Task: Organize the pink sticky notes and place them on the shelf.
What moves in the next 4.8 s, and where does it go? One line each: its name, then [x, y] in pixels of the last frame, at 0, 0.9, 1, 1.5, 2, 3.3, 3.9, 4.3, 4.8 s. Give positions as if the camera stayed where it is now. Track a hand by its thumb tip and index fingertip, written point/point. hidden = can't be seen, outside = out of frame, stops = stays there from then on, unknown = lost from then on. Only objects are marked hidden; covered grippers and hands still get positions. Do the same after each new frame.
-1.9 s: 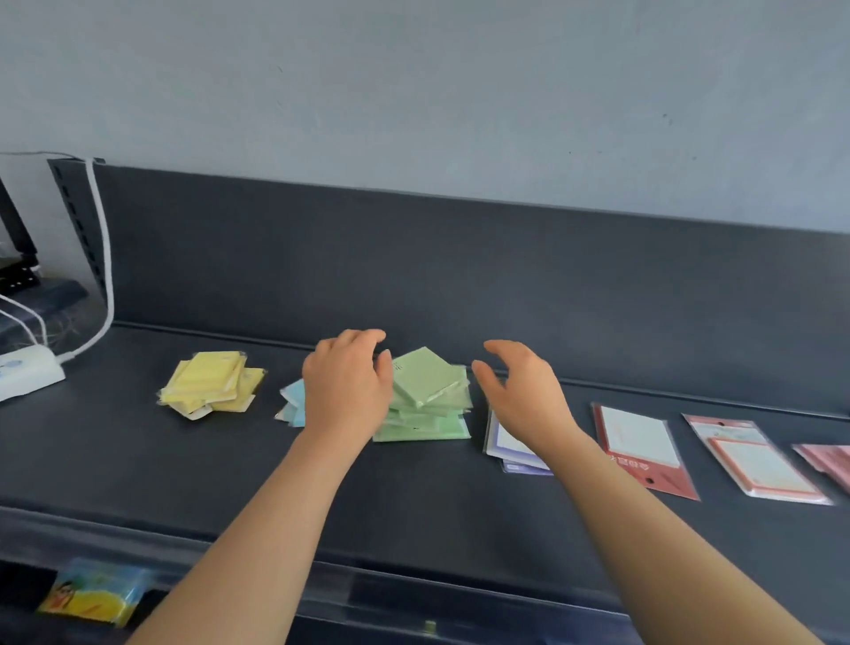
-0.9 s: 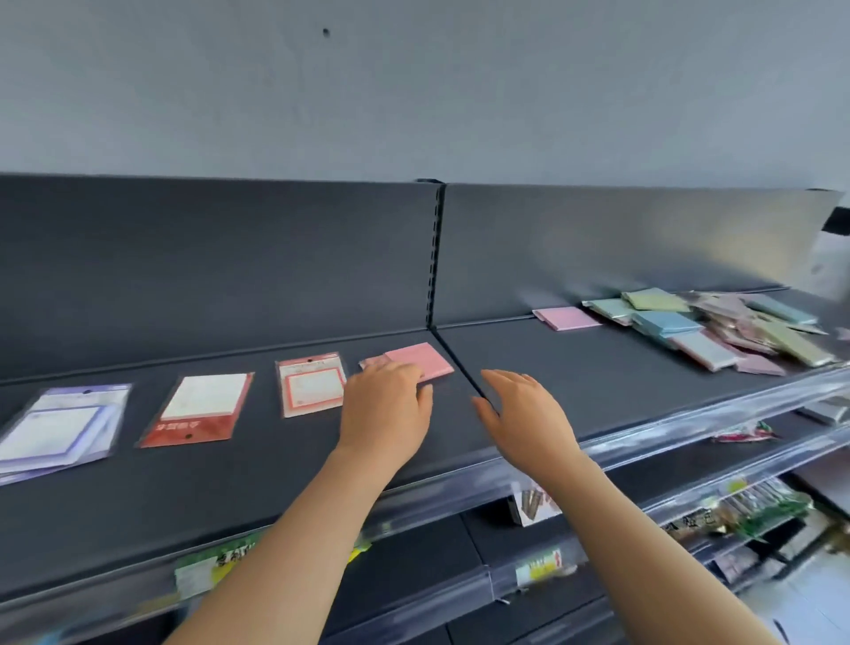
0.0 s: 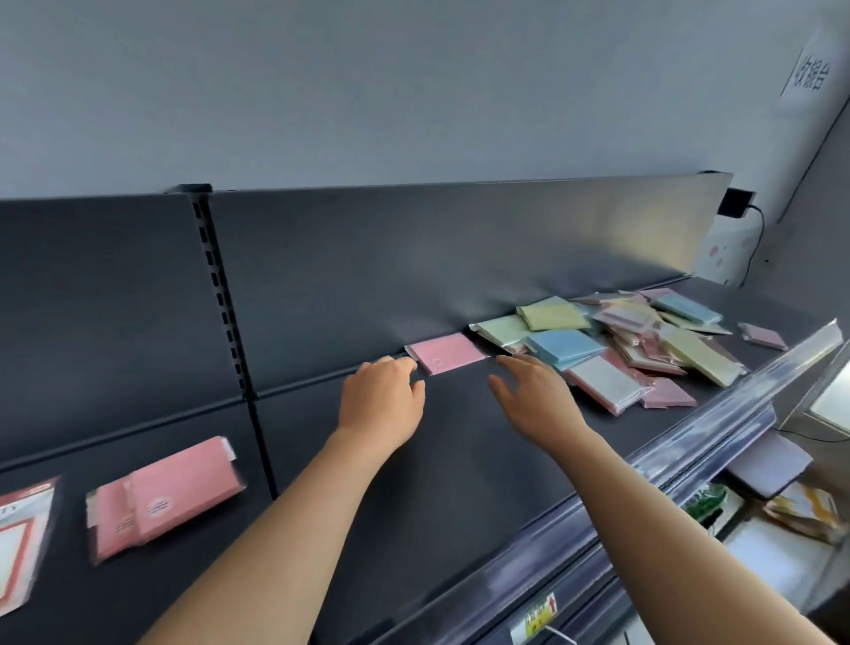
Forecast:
blue sticky note pack: [564, 346] [564, 346] [564, 346] [564, 346] [471, 385] [437, 400] [375, 450] [373, 456] [352, 448]
blue sticky note pack: hidden hidden hidden [508, 403] [508, 403] [508, 403] [508, 403] [455, 445] [396, 390]
pink sticky note pack: [445, 352] [445, 352] [445, 352] [409, 377] [380, 375] stops
yellow sticky note pack: [552, 315] [552, 315] [552, 315] [469, 340] [421, 359] stops
red-backed white note pack: [606, 383] [606, 383] [606, 383] [606, 383] [606, 383] [629, 461] [652, 539] stops
left hand: [417, 376]/[409, 369] [455, 352]/[439, 340] [451, 354]/[434, 339] [410, 383]/[395, 370] [468, 387]/[422, 387] [425, 408]/[400, 380] [368, 464]/[316, 437] [373, 471]/[322, 444] [315, 447]/[326, 419]
right hand: [493, 377]/[498, 362] [526, 337]/[535, 321] [520, 340]/[529, 322] [477, 358]/[473, 336] [502, 389]/[487, 378] [480, 440]/[478, 407] [450, 435]/[444, 387] [464, 474]/[445, 409] [412, 380]/[415, 371]

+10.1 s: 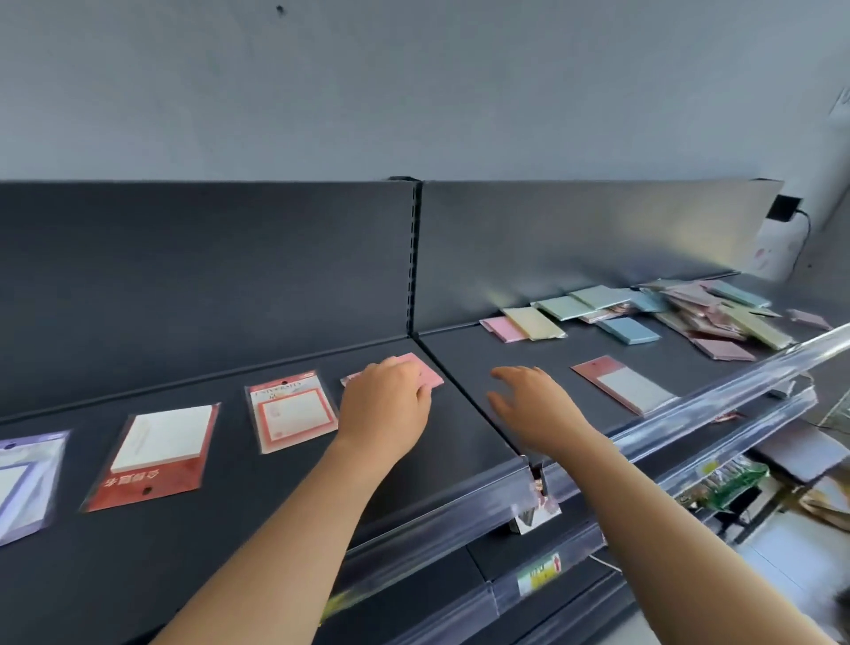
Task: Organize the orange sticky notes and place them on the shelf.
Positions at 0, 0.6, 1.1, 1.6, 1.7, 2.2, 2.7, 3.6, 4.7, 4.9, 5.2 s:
pink sticky note pack: [502, 328] [502, 328] [502, 328] [504, 340] [504, 338] [430, 337] [390, 371] [402, 373] stops
yellow sticky note pack: [533, 322] [533, 322] [527, 329] [523, 335] [524, 334] [462, 330] [438, 345] [271, 396] outside outside outside
left hand: [421, 373]/[416, 378] [492, 330]/[483, 331] [509, 330]/[501, 343] [517, 345]/[485, 328] [509, 343]/[489, 325] [419, 336]/[411, 315] [370, 376]/[358, 369] [220, 407]/[219, 401] outside unknown
right hand: [491, 389]/[492, 366] [548, 338]/[550, 340] [552, 336]/[552, 346] [534, 348]/[532, 315] [532, 350]/[533, 319] [486, 340]/[475, 314] [460, 353]/[448, 324] [299, 389]/[275, 370] outside outside outside

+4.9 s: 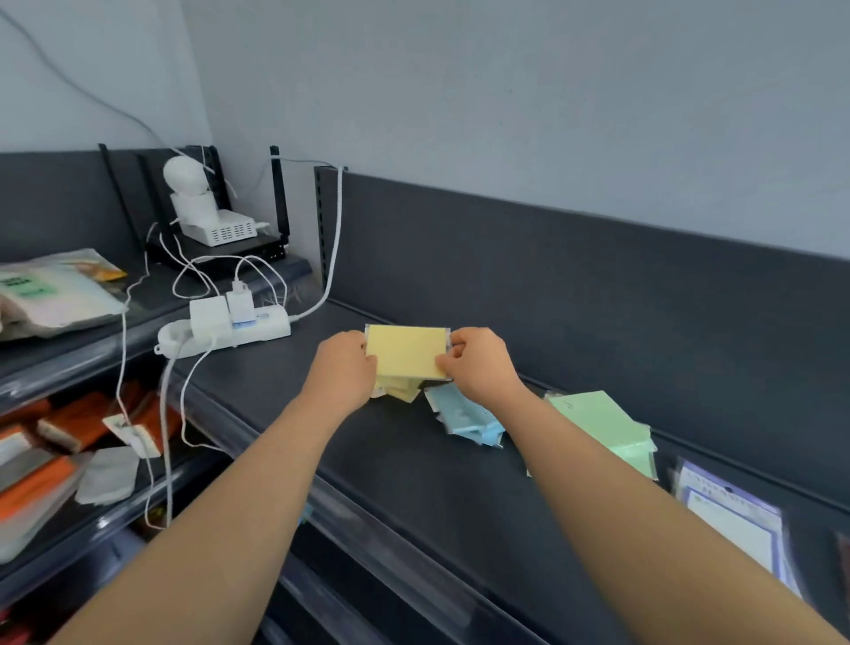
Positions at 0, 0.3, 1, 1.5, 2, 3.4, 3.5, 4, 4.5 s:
yellow sticky note pack: [406, 351] [389, 352] stops
left hand: [361, 353]/[360, 363] [350, 347]/[347, 356] [470, 385]/[466, 376] [776, 550]/[746, 534] outside unknown
right hand: [448, 363]/[453, 361] [427, 359]/[434, 353] [524, 391]/[531, 400] outside outside unknown

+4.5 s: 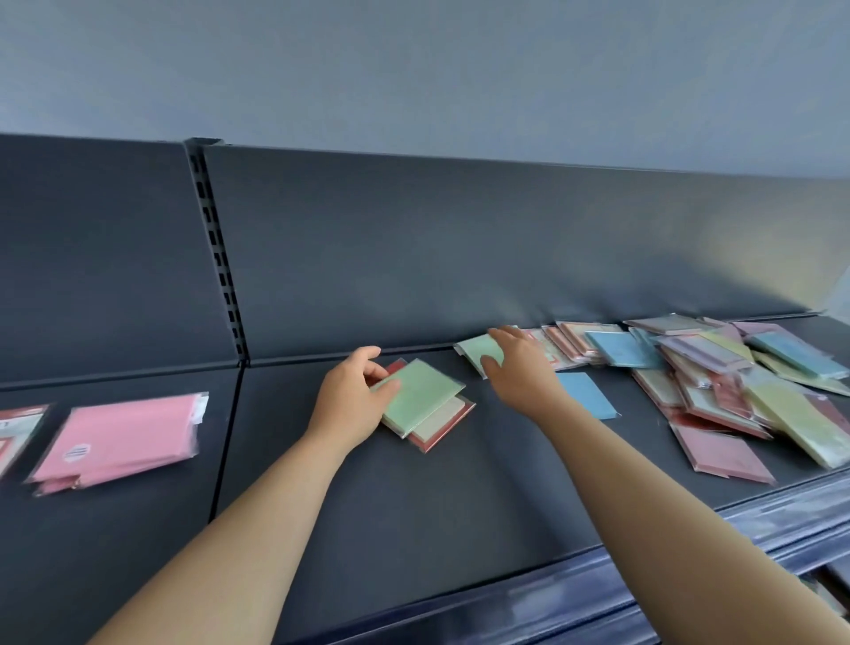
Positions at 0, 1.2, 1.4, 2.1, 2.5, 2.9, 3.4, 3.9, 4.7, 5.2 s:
green sticky note pack: [417, 395] [373, 393] [341, 389] outside outside outside outside outside outside outside
green sticky note pack: [479, 351] [426, 387] [400, 376] [139, 330] outside outside outside outside outside outside
left hand: [393, 376]/[378, 347] [382, 408]/[353, 378] [339, 391]/[330, 359] outside outside outside outside outside outside outside
right hand: [488, 359]/[491, 332] [415, 402]/[445, 347] [394, 383]/[416, 344] [135, 325]/[177, 303] outside outside outside outside outside outside

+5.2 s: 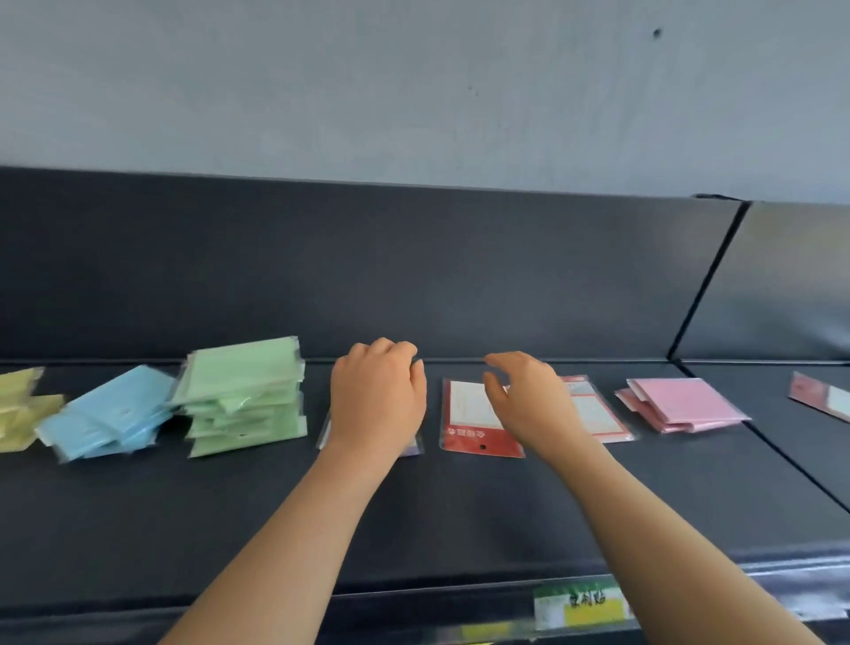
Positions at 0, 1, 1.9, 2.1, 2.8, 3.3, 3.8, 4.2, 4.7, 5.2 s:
red-backed white note pack: [823, 396] [823, 396] [823, 413] [815, 408] [755, 377] [755, 376] [766, 370] [751, 365] [627, 374] [507, 373]
orange-bordered University note pack: outside outside outside outside outside outside outside outside [744, 328] [619, 364]
left hand: [413, 352]/[411, 345] [752, 389]/[735, 396] [831, 396]/[819, 391] [824, 386]/[821, 387] [759, 367]/[741, 351] [760, 366]/[743, 350] [812, 371]/[754, 336] [792, 341]/[756, 331] [639, 348]/[605, 343] [514, 362]/[497, 354]
right hand: [491, 368]/[487, 357] [835, 418]/[822, 419] outside outside outside outside outside outside [783, 337]/[776, 328] [657, 373]/[650, 361]

